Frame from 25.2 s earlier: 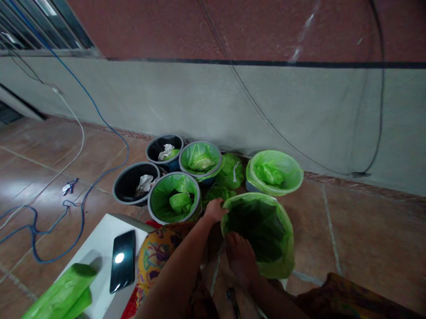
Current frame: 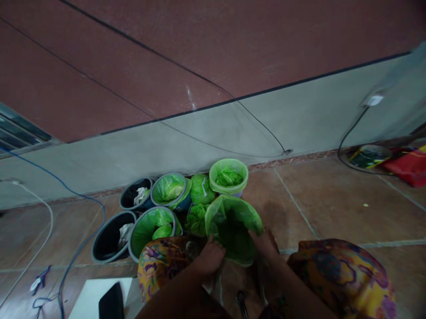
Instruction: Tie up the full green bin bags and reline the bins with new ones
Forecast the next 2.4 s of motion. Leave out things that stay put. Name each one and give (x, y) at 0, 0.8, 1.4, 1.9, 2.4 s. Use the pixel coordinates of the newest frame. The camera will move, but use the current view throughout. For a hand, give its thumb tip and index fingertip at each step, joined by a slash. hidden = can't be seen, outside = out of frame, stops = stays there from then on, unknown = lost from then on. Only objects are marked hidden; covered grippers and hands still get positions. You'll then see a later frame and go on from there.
bin lined with a green bag: (234, 229) (240, 234) (240, 232) (242, 236) (239, 234)
left hand: (221, 256)/(226, 256) (215, 207)/(217, 204) (219, 202)/(222, 200) (218, 211)/(220, 211) (224, 206)/(218, 196)

